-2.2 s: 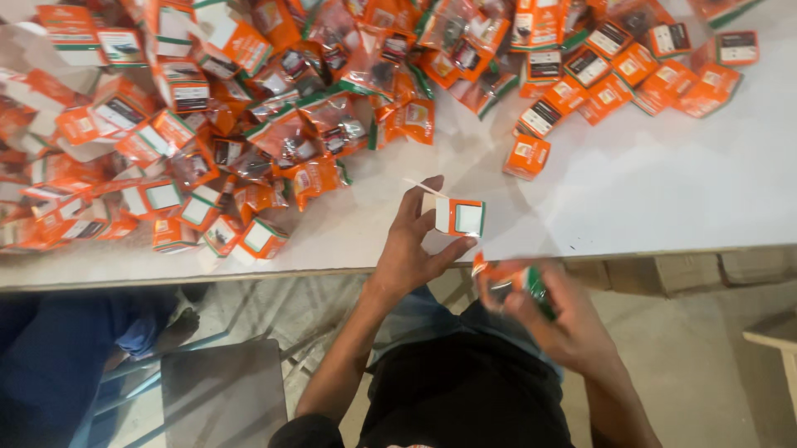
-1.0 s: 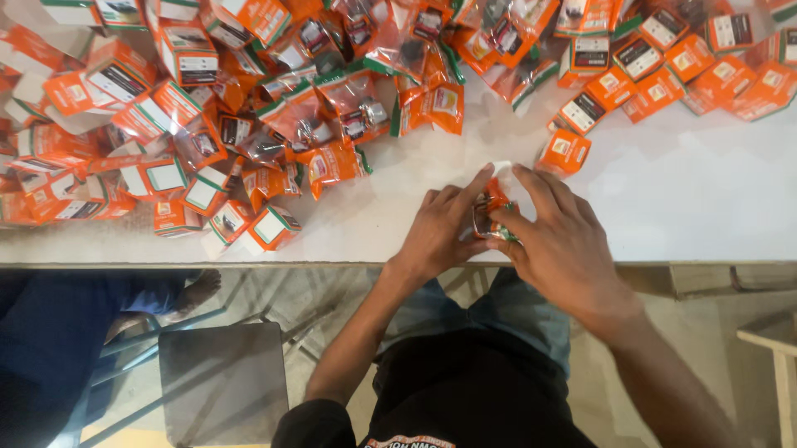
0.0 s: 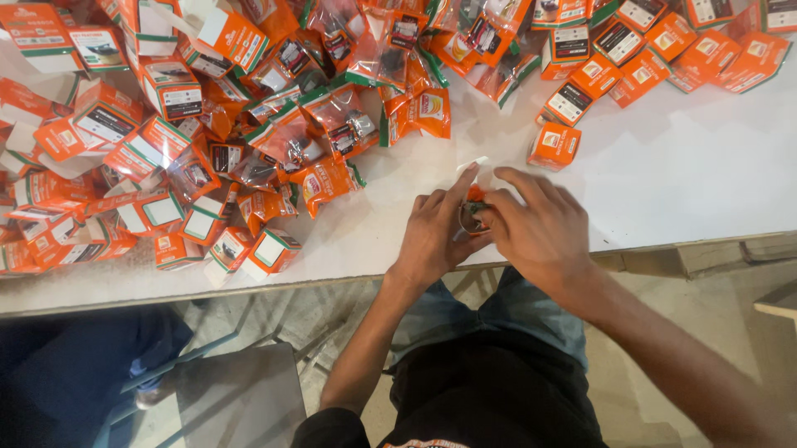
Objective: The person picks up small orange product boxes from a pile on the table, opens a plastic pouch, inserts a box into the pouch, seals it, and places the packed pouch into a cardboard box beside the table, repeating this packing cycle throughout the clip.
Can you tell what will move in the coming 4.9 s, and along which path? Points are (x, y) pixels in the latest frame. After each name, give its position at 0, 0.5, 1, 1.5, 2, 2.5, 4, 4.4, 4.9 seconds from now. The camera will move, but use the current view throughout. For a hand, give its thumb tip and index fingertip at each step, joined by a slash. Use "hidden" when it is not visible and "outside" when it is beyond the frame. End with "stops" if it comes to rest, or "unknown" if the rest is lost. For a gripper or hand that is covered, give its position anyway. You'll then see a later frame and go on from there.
small orange product box: (476, 212) (477, 214) (483, 225) (486, 218) stops
orange and green plastic pouch: (474, 212) (477, 218) (481, 229) (484, 222) hidden hidden hidden hidden hidden
left hand: (494, 241)/(472, 166) (494, 241)/(471, 170) (486, 254)/(467, 194) (474, 245)/(475, 207) (468, 237)/(480, 219) (478, 240)/(479, 234) (478, 247)/(471, 241) (479, 247)/(472, 243) (474, 253)/(475, 237)
right hand: (481, 213)/(490, 196) (475, 259)/(488, 209) (470, 265)/(492, 217) (491, 243)/(501, 206) (490, 237)/(489, 216) (501, 244)/(498, 217) (507, 241)/(495, 231) (502, 241)/(492, 232) (496, 246)/(491, 237)

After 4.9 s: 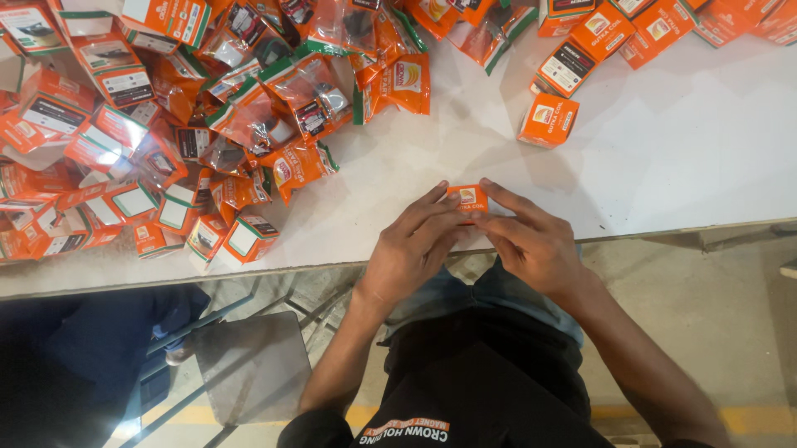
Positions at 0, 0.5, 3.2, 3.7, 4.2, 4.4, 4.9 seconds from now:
small orange product box: (467, 200) (507, 156) hidden (603, 38) stops
small orange product box: hidden hidden hidden outside (470, 230) (506, 204) (506, 209)
orange and green plastic pouch: hidden hidden hidden hidden hidden (637, 162) (524, 195)
left hand: (459, 234)/(459, 219) (430, 179)/(436, 142) unknown
right hand: (484, 225)/(478, 217) (513, 178)/(514, 172) unknown

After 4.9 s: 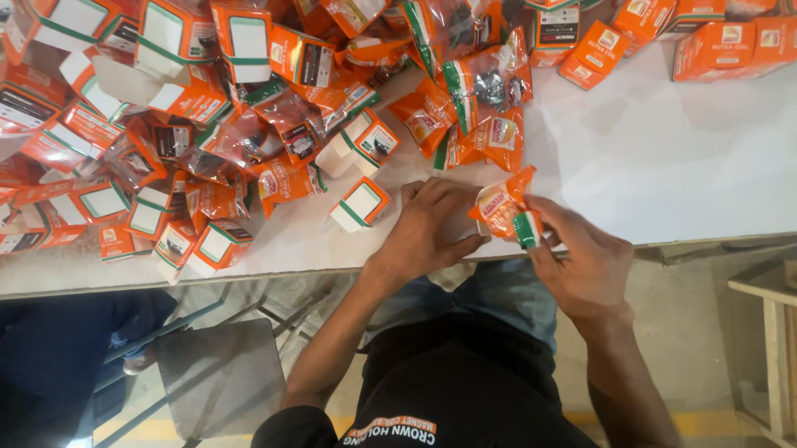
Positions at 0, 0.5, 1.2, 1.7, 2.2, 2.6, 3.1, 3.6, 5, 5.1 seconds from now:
small orange product box: (489, 220) (500, 222) (494, 195) (488, 193) (489, 207) (483, 203) (484, 203) (488, 209) (697, 102) (697, 102)
orange and green plastic pouch: (507, 208) (503, 218) (488, 196) hidden hidden hidden hidden hidden hidden hidden
small orange product box: (361, 204) (361, 204) (361, 204) (361, 204) (361, 204) (361, 204) (361, 204) (361, 204) (377, 220) (408, 217)
orange and green plastic pouch: (483, 141) (483, 141) (483, 141) (483, 141) (483, 141) (483, 141) (483, 141) (483, 141) (540, 133) (540, 144)
left hand: (480, 243)/(476, 198) (484, 244)/(493, 192) (483, 235)/(472, 181) (475, 221)/(482, 186) (469, 225)/(472, 212) (473, 231)/(479, 206) (472, 215)/(468, 199) (480, 226)/(482, 210) (356, 222)/(359, 201) (384, 223)/(391, 198)
right hand: (529, 237)/(535, 198) (517, 241)/(514, 209) (476, 244)/(496, 183) (489, 227)/(488, 193) (491, 219)/(513, 210) (496, 217)/(492, 198) (490, 216)/(495, 205) (484, 227)/(494, 200) (507, 179)/(505, 134) (529, 185)/(506, 153)

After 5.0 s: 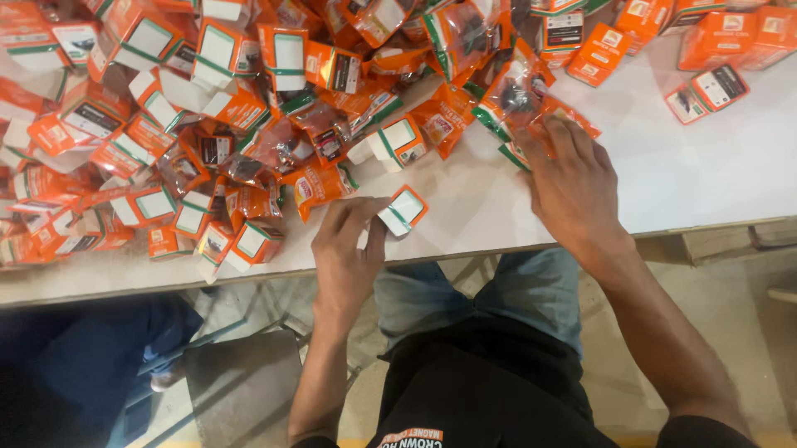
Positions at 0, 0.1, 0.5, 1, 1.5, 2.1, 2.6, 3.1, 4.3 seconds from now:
small orange product box: (402, 210) (431, 206) (468, 196) (481, 205) (473, 206) (477, 195) (482, 196) (473, 207) (527, 170)
orange and green plastic pouch: (554, 129) (554, 140) (555, 212) (479, 203) (473, 206) (475, 195) hidden hidden hidden
left hand: (381, 220)/(384, 200) (407, 220)/(414, 195) (477, 237)/(462, 161) (477, 233)/(473, 173) (480, 234)/(469, 177) (478, 227)/(453, 175) (478, 235)/(468, 190) (467, 225)/(456, 215) (421, 203)/(409, 174)
right hand: (524, 178)/(520, 134) (546, 182)/(522, 152) (583, 210)/(593, 185) (494, 227)/(490, 202) (489, 208)/(493, 193) (476, 230)/(474, 188) (480, 232)/(471, 195) (486, 221)/(493, 219) (523, 192)/(526, 176)

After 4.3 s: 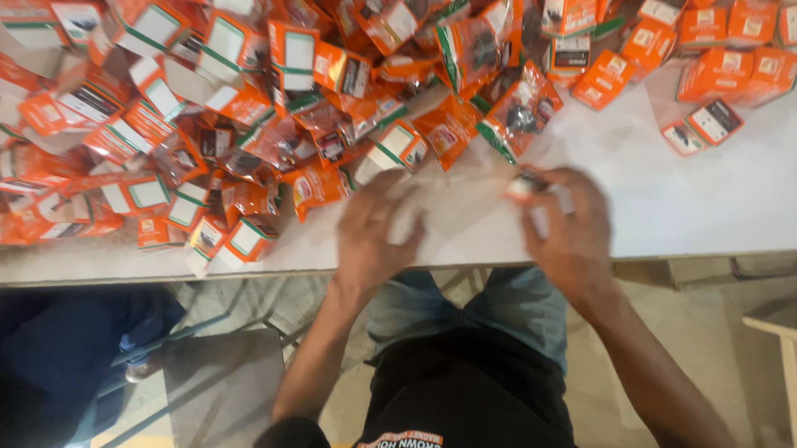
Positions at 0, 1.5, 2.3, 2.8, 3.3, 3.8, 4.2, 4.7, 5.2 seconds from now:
small orange product box: (526, 187) (660, 103) stops
small orange product box: (397, 149) (502, 208) (505, 204) (507, 196) (501, 198) (501, 200) (503, 216) (497, 214) (512, 201)
orange and green plastic pouch: (521, 112) (509, 211) (500, 206) (504, 198) (500, 199) hidden hidden hidden hidden
left hand: (420, 212)/(410, 182) (498, 236)/(493, 191) (503, 235)/(495, 177) (493, 231)/(489, 163) (499, 222)/(481, 182) (487, 225)/(498, 207) (483, 231)/(492, 221) (482, 242)/(490, 226) (458, 208)/(475, 187)
right hand: (521, 208)/(525, 192) (500, 223)/(517, 204) (507, 210)/(510, 199) (487, 230)/(507, 181) (505, 227)/(521, 188) (505, 223)/(507, 205) (509, 234)/(512, 207) (500, 232)/(503, 219) (524, 216)/(523, 211)

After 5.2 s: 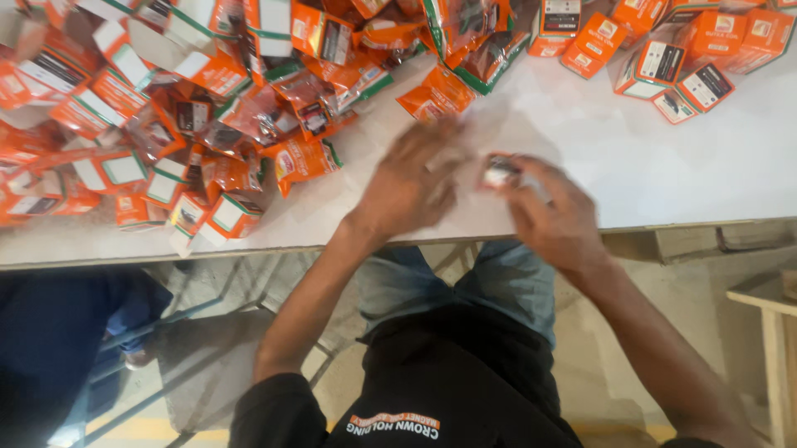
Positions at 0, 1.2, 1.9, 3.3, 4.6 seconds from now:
small orange product box: (501, 173) (596, 84) stops
small orange product box: (270, 25) (436, 137) (475, 165) (479, 169) (476, 161)
orange and green plastic pouch: (437, 96) (508, 193) (534, 179) (481, 165) hidden
left hand: (446, 182)/(463, 160) (411, 142)/(428, 116) (477, 204)/(470, 121) (478, 198)/(482, 126) (456, 191)/(467, 173)
right hand: (512, 189)/(511, 184) (514, 190)/(514, 140) (536, 193)/(563, 142) (486, 187)/(485, 163) (478, 189)/(478, 162)

